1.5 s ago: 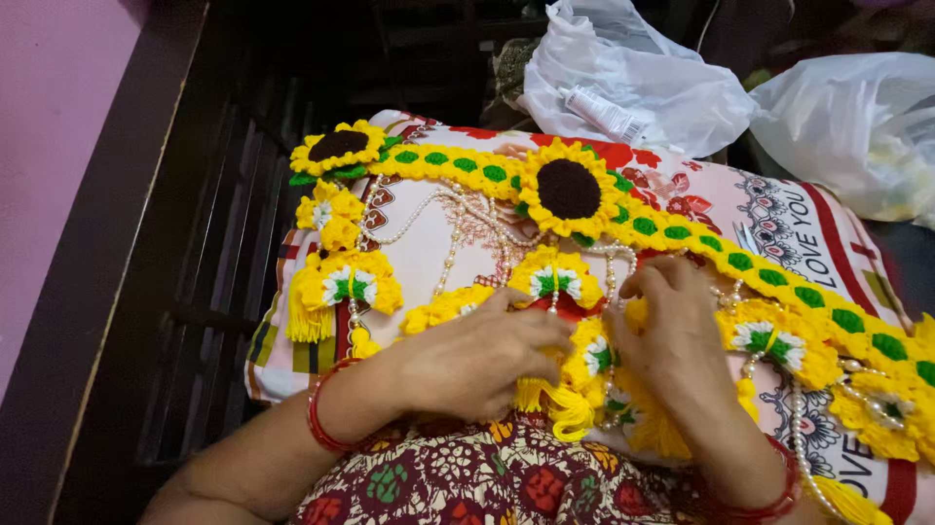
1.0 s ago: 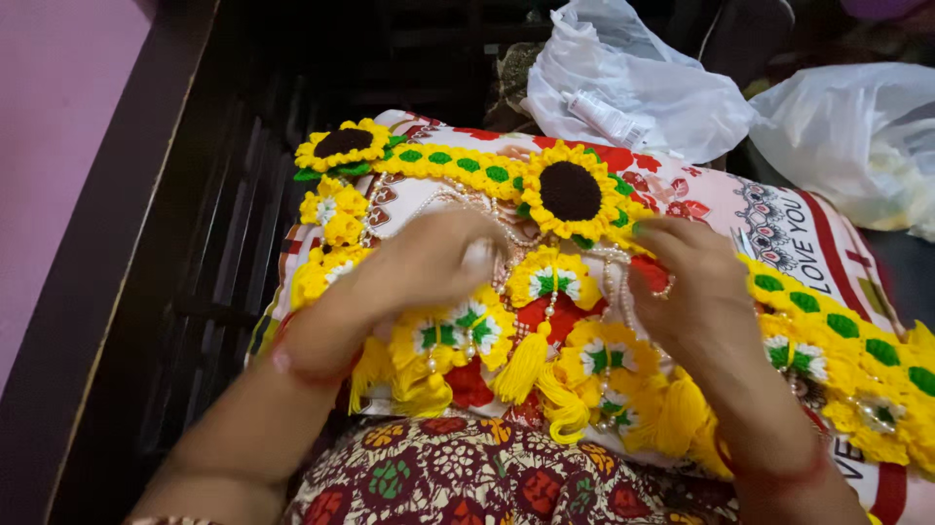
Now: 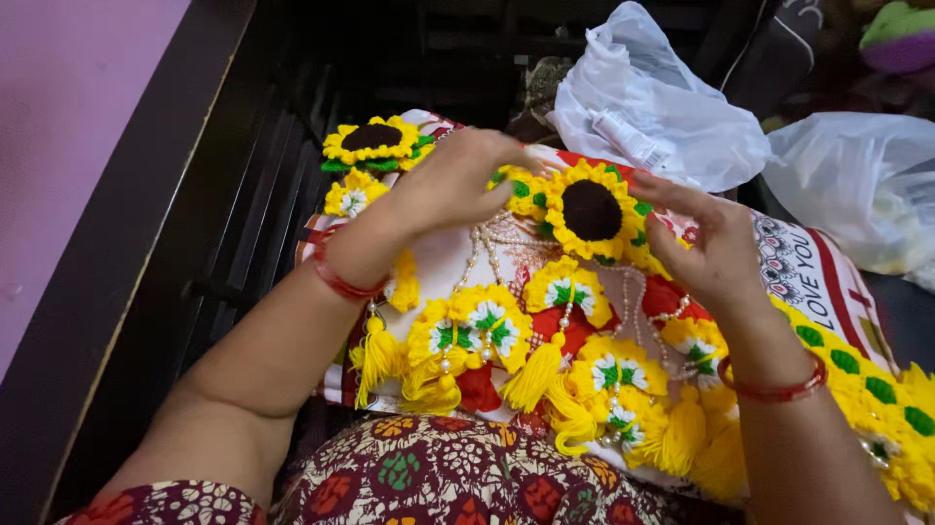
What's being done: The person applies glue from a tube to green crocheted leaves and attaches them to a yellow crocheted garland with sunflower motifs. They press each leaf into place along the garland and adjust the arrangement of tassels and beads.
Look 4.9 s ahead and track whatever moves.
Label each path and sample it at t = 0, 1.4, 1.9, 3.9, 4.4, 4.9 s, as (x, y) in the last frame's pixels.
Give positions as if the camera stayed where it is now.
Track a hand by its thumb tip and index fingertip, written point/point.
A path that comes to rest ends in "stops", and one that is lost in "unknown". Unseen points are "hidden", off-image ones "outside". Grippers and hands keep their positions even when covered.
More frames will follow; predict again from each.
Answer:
yellow crocheted garland with tassels and beads: (567, 289) (557, 290) (563, 293) (548, 263) (537, 268) (555, 267)
left hand: (510, 179)/(535, 166) (560, 229)/(566, 207) (581, 175)/(559, 183) (321, 128)/(347, 139) (354, 175)/(334, 115) (436, 110)/(425, 94)
right hand: (646, 229)/(630, 192) (590, 230)/(594, 207) (629, 202)/(633, 197) unknown

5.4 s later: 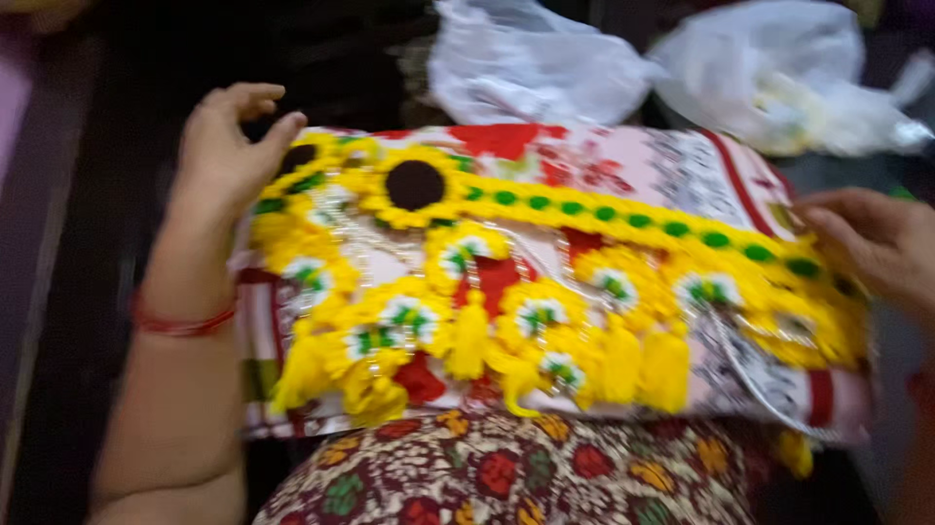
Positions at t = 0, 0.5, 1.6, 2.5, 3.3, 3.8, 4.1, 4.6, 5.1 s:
yellow crocheted garland with tassels and beads: (489, 262) (508, 276) (503, 258) (504, 250) (484, 255) (482, 237) (477, 246) (498, 248) (498, 248)
left hand: (305, 120)/(278, 89) (545, 224)/(547, 188) (469, 95)/(478, 86) (514, 160)/(515, 150) (489, 176)/(513, 168) (481, 143)/(488, 134) (498, 148)/(503, 138) (549, 215)/(569, 191) (538, 222)/(545, 214)
right hand: (812, 217)/(800, 216) (813, 266)/(834, 257) (751, 197)/(756, 172) (566, 398)/(535, 354) (740, 199)/(763, 177) (677, 138)/(709, 116) (648, 163)/(652, 131) (606, 268)/(589, 233) (621, 231)/(650, 200)

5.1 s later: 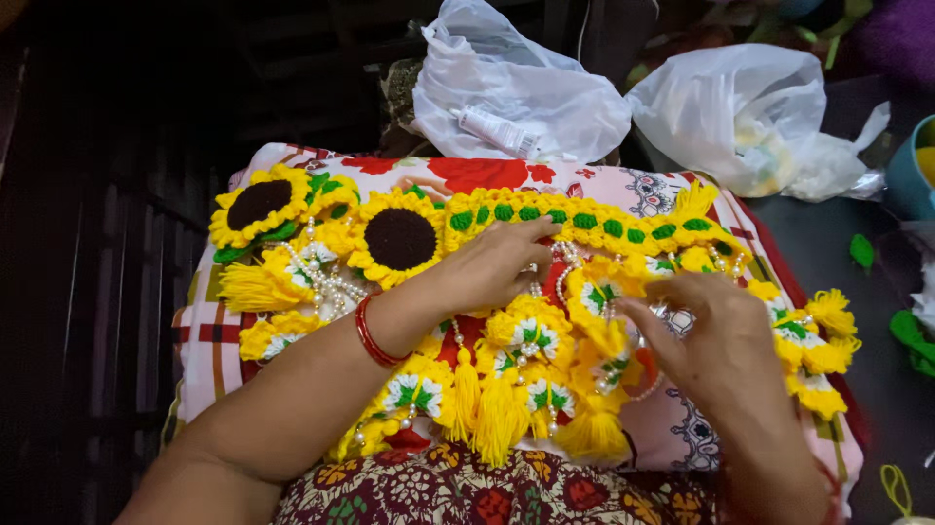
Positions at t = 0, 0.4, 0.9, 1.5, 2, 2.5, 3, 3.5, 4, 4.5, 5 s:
yellow crocheted garland with tassels and beads: (489, 314) (483, 320) (485, 315) (495, 309) (493, 313) (490, 310) (496, 312) (521, 309) (526, 301) (509, 308) (503, 298)
left hand: (531, 283)/(538, 276) (530, 270)/(535, 266) (541, 274)/(552, 245) (528, 276)/(552, 263) (539, 282)/(549, 269) (508, 338)/(540, 308) (554, 263)/(581, 234) (567, 259)/(553, 243) (561, 255)/(540, 277) (561, 271)/(538, 286) (572, 271)/(540, 277)
right hand: (619, 309)/(649, 279) (600, 299)/(611, 264) (580, 318)/(588, 310) (578, 330)/(588, 316) (618, 302)/(632, 292) (586, 277)/(586, 231) (549, 348)/(548, 277) (661, 305)/(670, 296) (793, 267)/(783, 254) (707, 148)/(712, 144) (729, 131)/(739, 130)

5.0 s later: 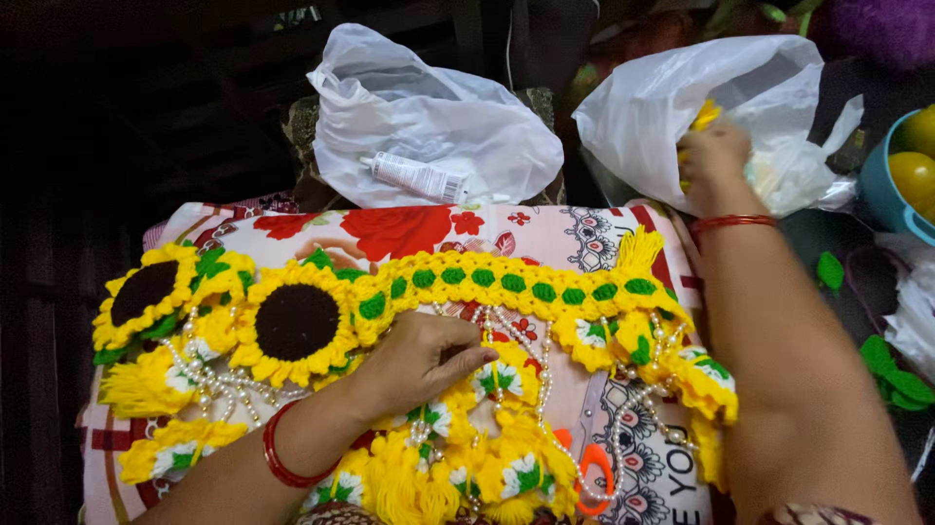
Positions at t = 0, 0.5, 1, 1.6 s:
yellow crocheted garland with tassels and beads: (416, 391) (420, 417) (412, 420) (412, 420)
crocheted sunflower with green back: (701, 131) (667, 248) (497, 340) (509, 338)
left hand: (489, 357)/(457, 360) (479, 336)/(492, 332) (464, 329)/(474, 263) (484, 356)/(494, 287)
right hand: (679, 136)/(690, 133) (700, 281)/(711, 273) (563, 380)/(552, 353) (547, 326)/(538, 320)

